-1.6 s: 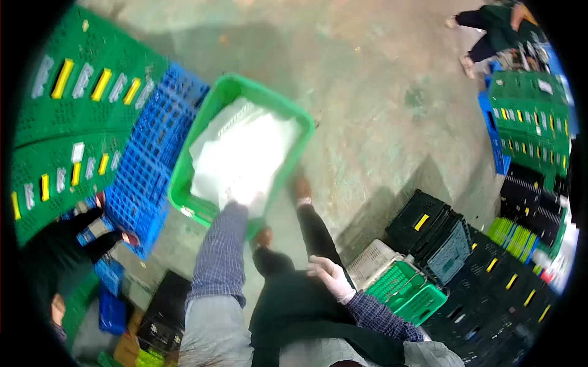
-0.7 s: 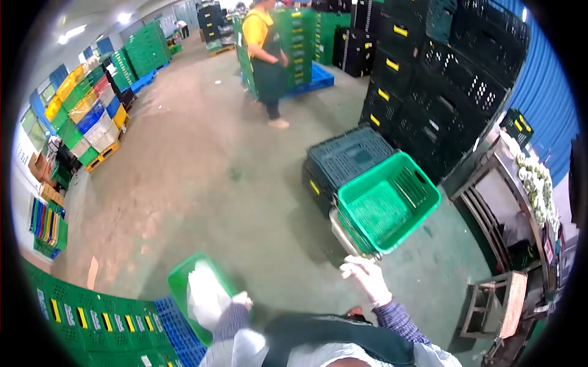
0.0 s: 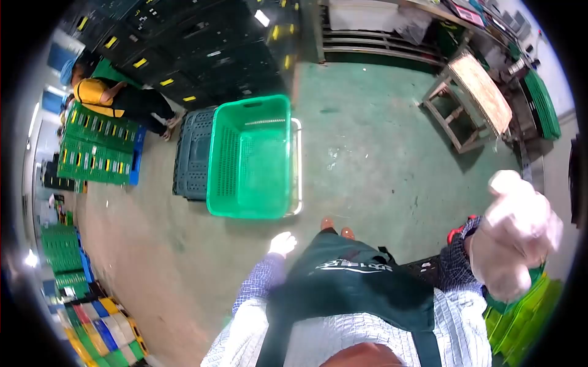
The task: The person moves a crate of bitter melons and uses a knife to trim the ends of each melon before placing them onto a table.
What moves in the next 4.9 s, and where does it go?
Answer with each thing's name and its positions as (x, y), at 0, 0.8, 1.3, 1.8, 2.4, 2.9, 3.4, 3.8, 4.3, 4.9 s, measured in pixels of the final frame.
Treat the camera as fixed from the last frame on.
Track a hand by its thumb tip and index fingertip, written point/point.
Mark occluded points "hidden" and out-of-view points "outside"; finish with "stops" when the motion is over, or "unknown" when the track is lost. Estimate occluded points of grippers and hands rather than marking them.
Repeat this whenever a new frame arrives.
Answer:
black crate of netted melons: (152, 37) (152, 37) (152, 37) (152, 37) (152, 37) (152, 37) (152, 37) (191, 8) (197, 8) (197, 12)
left hand: (288, 232)/(290, 233) (306, 155)/(311, 156) (325, 120)/(330, 123) (318, 58)/(321, 59) (310, 42)/(312, 43) outside outside outside outside outside
right hand: (509, 234)/(502, 175) (496, 13)/(487, 1) outside outside outside outside outside outside outside outside

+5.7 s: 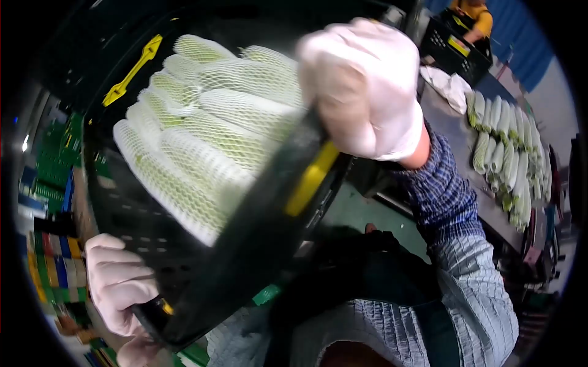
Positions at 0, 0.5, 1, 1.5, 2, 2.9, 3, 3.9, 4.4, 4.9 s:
black crate of netted melons: (216, 161) (287, 164) (434, 172) (454, 176) (420, 176) (405, 212) (414, 211) (466, 192) (429, 168) (451, 139)
left hand: (160, 356)/(153, 291) outside outside (548, 256)/(529, 240) unknown
right hand: (310, 81)/(315, 84) (452, 344)/(459, 270) (549, 154)/(537, 150) (539, 137)/(521, 109) (534, 147)/(524, 143) (529, 155)/(519, 146) (529, 160)/(520, 151) (512, 110)/(503, 108) (457, 71)/(448, 74) (458, 54)/(447, 50)

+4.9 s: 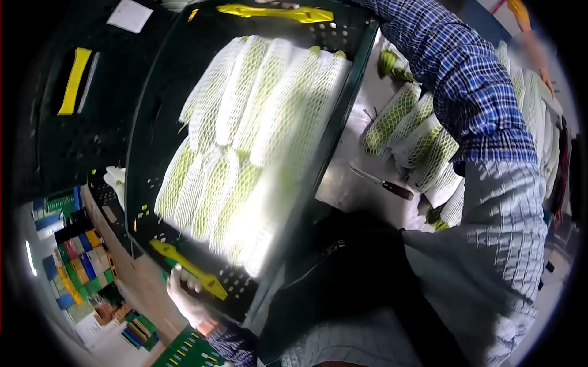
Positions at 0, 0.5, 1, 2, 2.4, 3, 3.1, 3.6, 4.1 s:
black crate of netted melons: (246, 156) (244, 155) (247, 154) (235, 147) (226, 163) stops
green melon in white foam net: hidden hidden (163, 225) (145, 111) (100, 222) (150, 283) (150, 276) (201, 209) (129, 245)
left hand: (174, 268)/(180, 269) (175, 261)/(181, 255) (167, 228)/(148, 199) (158, 148)/(162, 114) (143, 241)/(129, 207) (151, 302)/(158, 243) (157, 299)/(166, 240) (234, 260)/(220, 206) (197, 260)/(179, 222)
right hand: (259, 2)/outside (297, 18)/outside (306, 33)/(308, 22) (302, 33)/(305, 22) (217, 179)/(188, 126) (241, 361)/(201, 343) (235, 359)/(192, 339) unknown

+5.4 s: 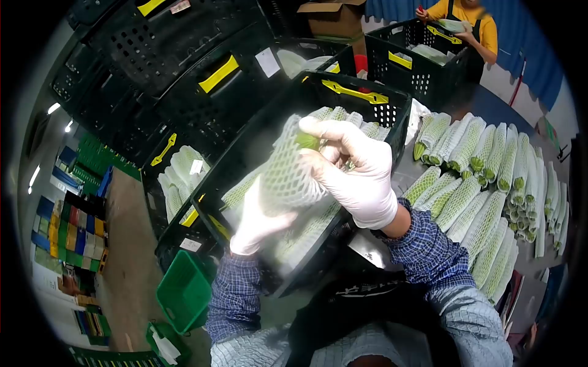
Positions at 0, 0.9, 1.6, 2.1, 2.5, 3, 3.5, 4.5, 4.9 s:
green melon in white foam net: (287, 172) (253, 169) (223, 199) (272, 204) (251, 157) (235, 191) (231, 193) (229, 190) (230, 199)
curved knife with dark handle: hidden hidden hidden hidden hidden (389, 243) hidden hidden (389, 170)
left hand: (299, 216)/(283, 166) (256, 199)/(266, 176) (250, 211)/(247, 170) (261, 173)/(251, 167) (270, 181)/(265, 139) (210, 182)/(242, 159) (218, 186)/(231, 165) (215, 182)/(228, 164) (212, 191)/(224, 173)
right hand: (305, 161)/(304, 121) (271, 254)/(259, 232) (285, 229)/(268, 215) (289, 240)/(267, 190) (283, 217)/(282, 155) (395, 251)/(400, 243) (394, 215)/(391, 203) (388, 214)/(385, 198) (377, 193)/(373, 177)

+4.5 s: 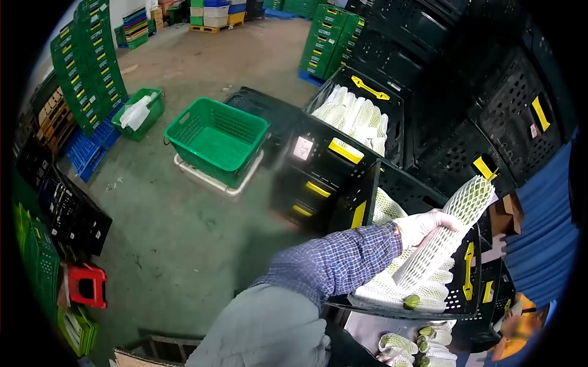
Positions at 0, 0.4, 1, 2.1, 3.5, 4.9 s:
green melon in white foam net: (444, 234) (442, 240) (360, 197) (259, 105) (445, 288) (481, 290)
curved knife with dark handle: hidden (450, 330) (449, 315) (411, 323) (472, 323) (449, 320)
left hand: (457, 227)/(463, 229) (458, 232)/(459, 229) (354, 203)/(393, 206) (252, 104)/(287, 105) (442, 293)/(453, 287) (478, 278)/(483, 285)
right hand: (409, 341)/(420, 333) (430, 329)/(440, 321) (436, 322)/(439, 319) (396, 325)/(414, 330) (462, 338)/(480, 328) (469, 318)/(479, 311)

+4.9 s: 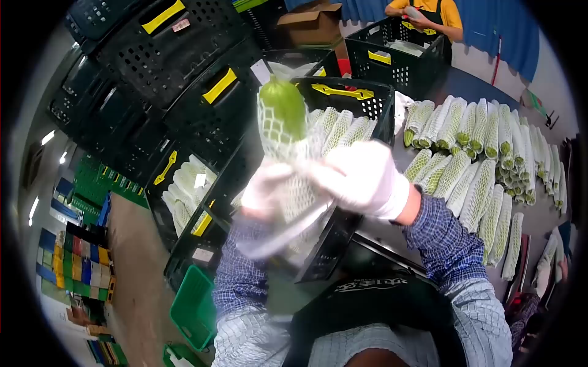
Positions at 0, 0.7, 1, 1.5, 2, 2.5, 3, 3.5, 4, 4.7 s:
green melon in white foam net: (289, 161) (320, 183) (390, 202) (513, 235) (539, 255) (538, 264) stops
curved knife with dark handle: (299, 227) (402, 118) (413, 173) (531, 251) (542, 266) (508, 256) (447, 236) (446, 224) (446, 210) (416, 125)
green melon in white foam net: hidden hidden hidden hidden hidden hidden hidden (306, 148) (317, 133) (299, 108)
left hand: (273, 166)/(301, 139) (319, 199)/(305, 150) (374, 187)/(391, 170) (381, 159)/(397, 123) (339, 155)/(336, 127) (299, 169)/(296, 154) (309, 176)/(308, 167) (305, 172)/(299, 162) (325, 141)/(311, 140) (316, 155)/(313, 129)
right hand: (322, 181)/(312, 169) (386, 138)/(369, 142) (425, 223)/(383, 197) (515, 264)/(519, 239) (535, 263)/(543, 257) (514, 244)/(528, 231) (449, 244)/(462, 224) (445, 232)/(446, 211) (446, 214)/(447, 198) (405, 130)/(400, 100)

